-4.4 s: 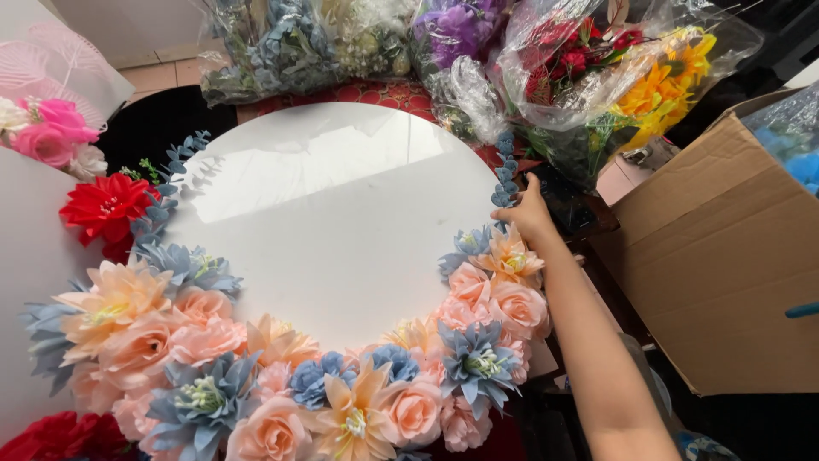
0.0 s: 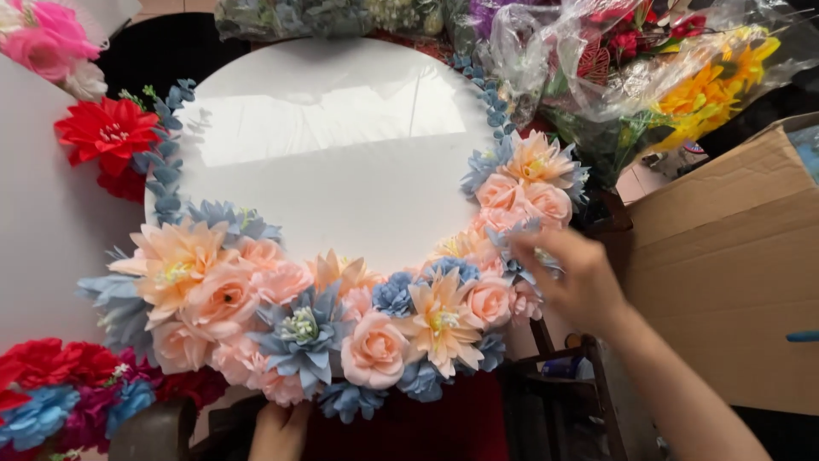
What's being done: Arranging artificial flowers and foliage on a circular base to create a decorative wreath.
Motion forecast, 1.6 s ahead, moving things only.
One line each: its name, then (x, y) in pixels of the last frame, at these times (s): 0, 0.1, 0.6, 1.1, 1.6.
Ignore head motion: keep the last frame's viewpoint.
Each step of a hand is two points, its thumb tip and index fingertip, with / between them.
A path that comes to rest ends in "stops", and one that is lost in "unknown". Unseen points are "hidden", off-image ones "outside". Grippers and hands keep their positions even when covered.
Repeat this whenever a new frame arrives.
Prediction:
small blue artificial flower: (352, 401) (352, 401) (362, 409) (358, 440) (345, 423)
right hand: (514, 256)/(503, 238) (505, 333)/(491, 317) outside/(397, 436) outside (444, 379)/(450, 347)

